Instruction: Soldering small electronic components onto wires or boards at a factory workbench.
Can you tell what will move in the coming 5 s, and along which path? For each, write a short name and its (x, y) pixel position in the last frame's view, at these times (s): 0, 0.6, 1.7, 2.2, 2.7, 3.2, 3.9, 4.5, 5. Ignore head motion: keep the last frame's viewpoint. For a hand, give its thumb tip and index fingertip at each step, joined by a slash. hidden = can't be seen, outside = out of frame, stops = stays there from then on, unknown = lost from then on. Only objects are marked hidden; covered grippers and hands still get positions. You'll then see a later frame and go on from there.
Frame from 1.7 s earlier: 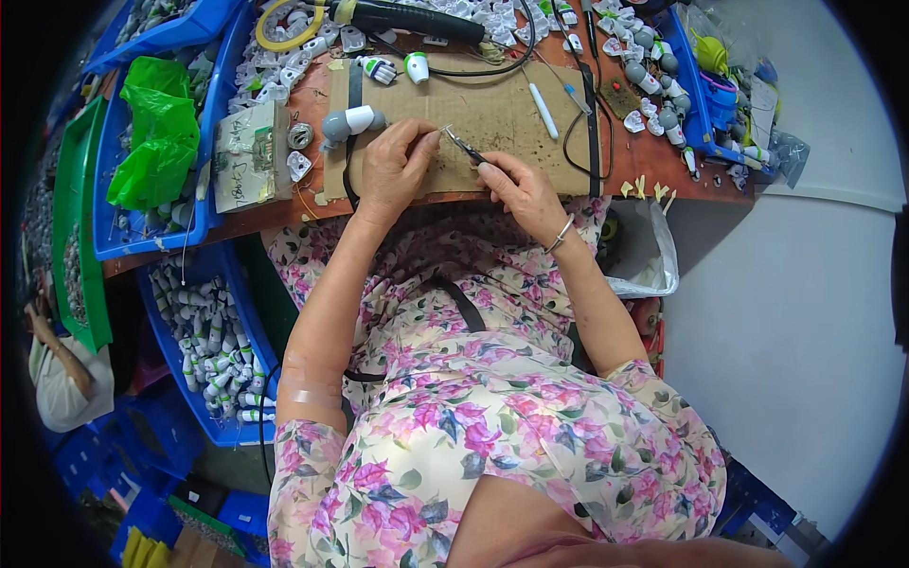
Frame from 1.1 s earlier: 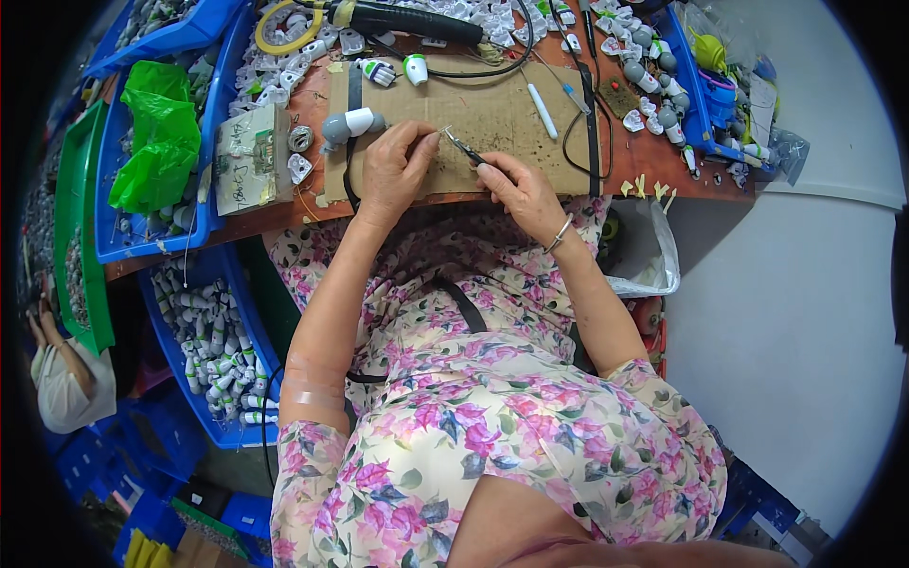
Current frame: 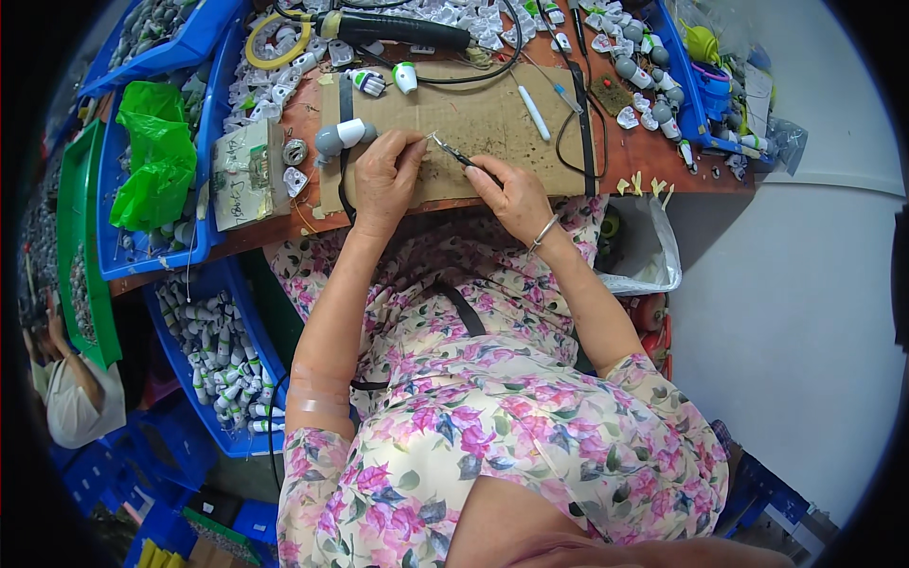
black-handled wire cutters: (462, 158) (468, 156) (455, 157) (451, 159) (457, 158) (452, 158) (452, 160) (474, 147) (540, 141)
right hand: (470, 172)/(473, 165) (478, 169)/(473, 173) (469, 168)/(462, 174) (467, 167)/(458, 182) (469, 169)/(466, 177) (465, 171)/(463, 175) (465, 171)/(464, 175) (484, 158)/(479, 161) (608, 160)/(629, 142)

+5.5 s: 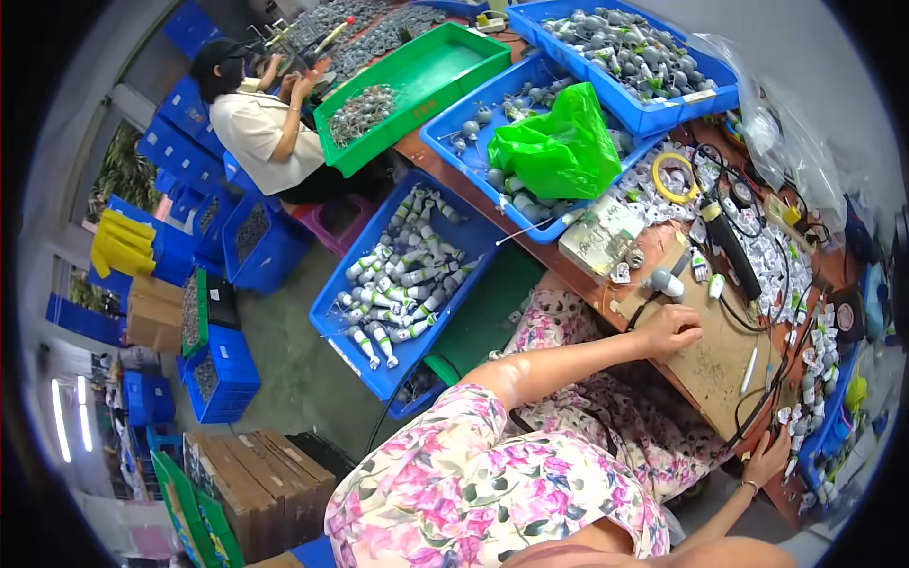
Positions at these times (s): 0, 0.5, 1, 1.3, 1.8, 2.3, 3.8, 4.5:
black-handled wire cutters: (759, 413) (775, 434) stops
right hand: (770, 434)/(786, 427) (717, 367)/(723, 358) (695, 331)/(701, 325) (699, 329)/(694, 325) (688, 328)/(692, 327) (731, 414)/(742, 409) (703, 359)/(707, 354) (703, 353)/(709, 349)

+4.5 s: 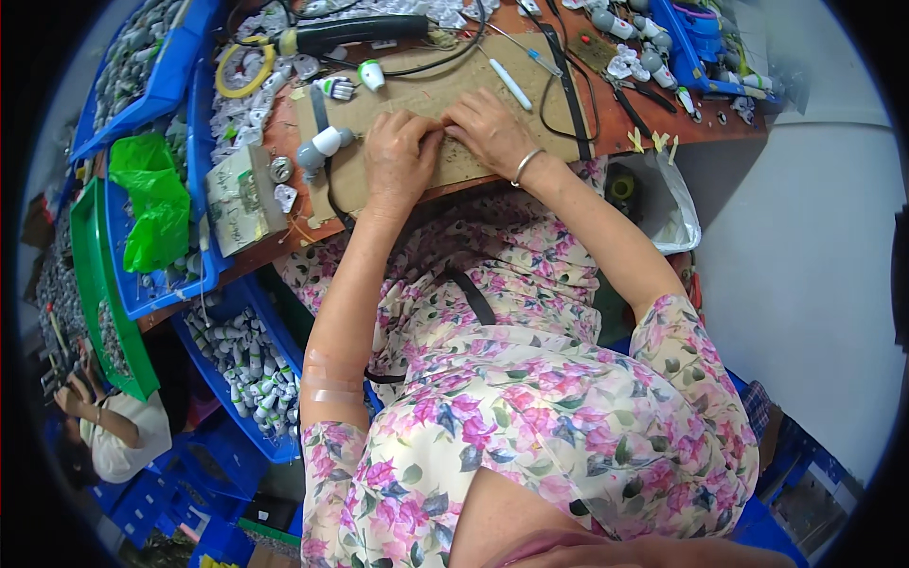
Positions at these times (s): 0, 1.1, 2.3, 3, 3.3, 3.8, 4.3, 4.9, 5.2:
grey and black soldering iron: outside outside outside outside outside hidden hidden (586, 18) (324, 107)
grey and white bulb with thin wire: (322, 146) (360, 147) hidden hidden hidden hidden hidden (321, 162) (325, 164)
left hand: (434, 131)/(432, 126) (375, 143)/(376, 128) (388, 142)/(385, 138) (391, 146)/(388, 143) (391, 151)/(389, 145) (389, 156)/(386, 152) (388, 156)/(384, 154) (393, 154)/(388, 150) (399, 155)/(393, 151)
right hand: (449, 128)/(449, 118) (397, 132)/(403, 123) (402, 140)/(408, 130) (406, 140)/(408, 131) (406, 140)/(408, 130) outside outside (623, 28)/(597, 7) (402, 76)/(379, 76)

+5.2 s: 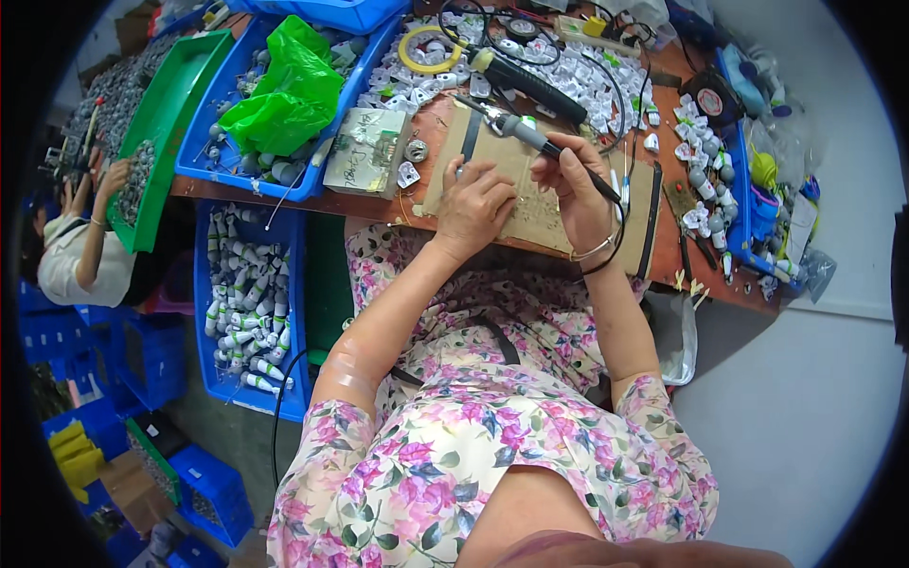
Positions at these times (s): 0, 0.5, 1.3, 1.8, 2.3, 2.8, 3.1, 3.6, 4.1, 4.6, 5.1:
grey and black soldering iron: (534, 138) (520, 117) (694, 258) (685, 256) (678, 251) (676, 246) (669, 248) (680, 248) (683, 252) (669, 203) (591, 175)
grey and white bulb with thin wire: (459, 172) (464, 172) hidden hidden hidden hidden hidden hidden hidden hidden (477, 172)
left hand: (511, 201)/(511, 196) (516, 201)/(513, 199) (505, 198)/(505, 194) (499, 196)/(501, 192) (500, 196)/(500, 191) (500, 196)/(500, 192) (500, 196)/(498, 192) (500, 196)/(500, 192) (504, 197)/(504, 193) (511, 209)/(512, 189) (413, 111)/(401, 104)
right hand: (571, 150)/(549, 138) (575, 131)/(549, 121) (692, 274)/(690, 264) (676, 272)/(678, 262) (652, 277)/(663, 261) (651, 272)/(661, 256) (646, 275)/(654, 259) (683, 271)/(675, 260) (687, 276)/(680, 265) (663, 238)/(666, 220) (595, 208)/(598, 186)

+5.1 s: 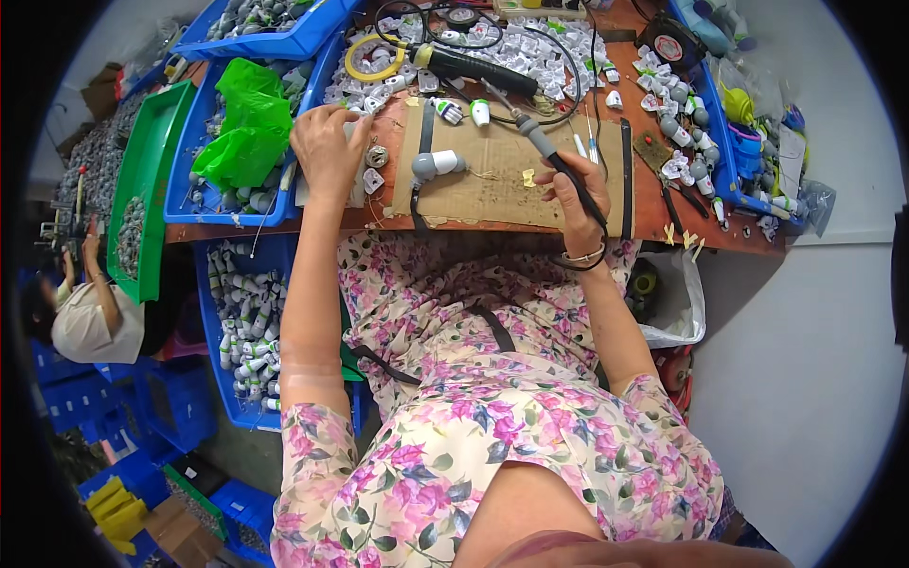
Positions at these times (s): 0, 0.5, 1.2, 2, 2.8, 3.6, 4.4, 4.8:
grey and black soldering iron: (541, 142) (508, 148) (486, 142) (477, 144) (478, 145) hidden (478, 143) (584, 137)
left hand: (366, 119)/(353, 115) (376, 107)/(364, 110) (394, 125)/(395, 122) (393, 126)/(396, 121) (394, 126)/(394, 123) (394, 125)/(395, 122) (394, 126)/(393, 124) (420, 127)/(417, 108)
right hand: (560, 176)/(561, 153) (533, 179)/(529, 158) (513, 159)/(502, 148) stops

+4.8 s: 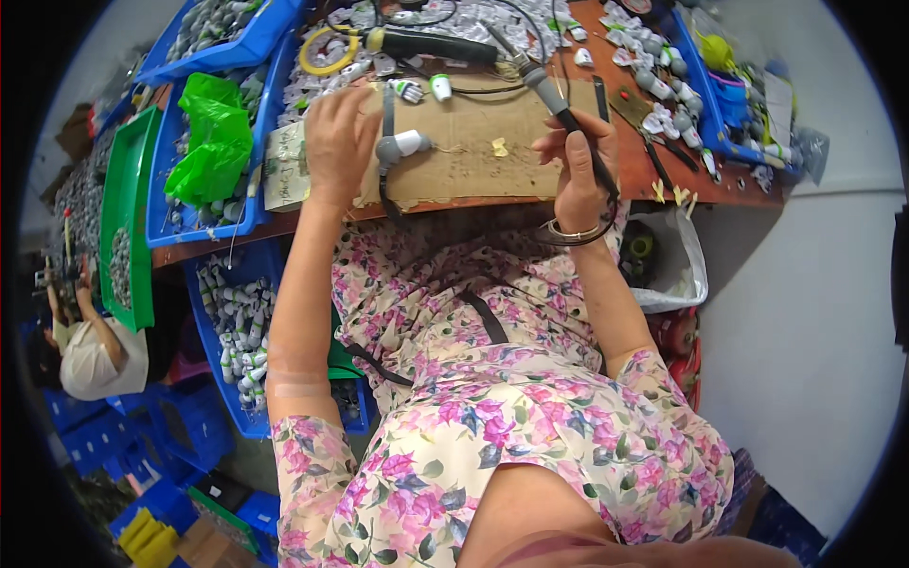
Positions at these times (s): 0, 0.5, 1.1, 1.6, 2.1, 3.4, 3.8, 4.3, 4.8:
grey and black soldering iron: (550, 97) (585, 133) (556, 117) (556, 123) (500, 92) (490, 94) (481, 93) (584, 159) (577, 196)
grey and white bulb with thin wire: (402, 145) hidden hidden hidden (383, 148) (385, 146) (382, 147) (396, 157) (400, 162)
left hand: (379, 112)/(373, 93) (449, 155)/(445, 139) (446, 147)/(442, 143) (449, 150)/(446, 147) (445, 145)/(442, 143) (448, 151)/(443, 149) (448, 156)/(443, 154) (472, 148)/(467, 149) (476, 151)/(471, 150)
right hand: (575, 134)/(568, 115) (550, 192)/(548, 179) (510, 170)/(518, 165) (513, 156)/(508, 151) (476, 151)/(477, 148) (465, 152)/(465, 143) (463, 155)/(464, 145) (577, 219)/(583, 189) (602, 225)/(594, 208)

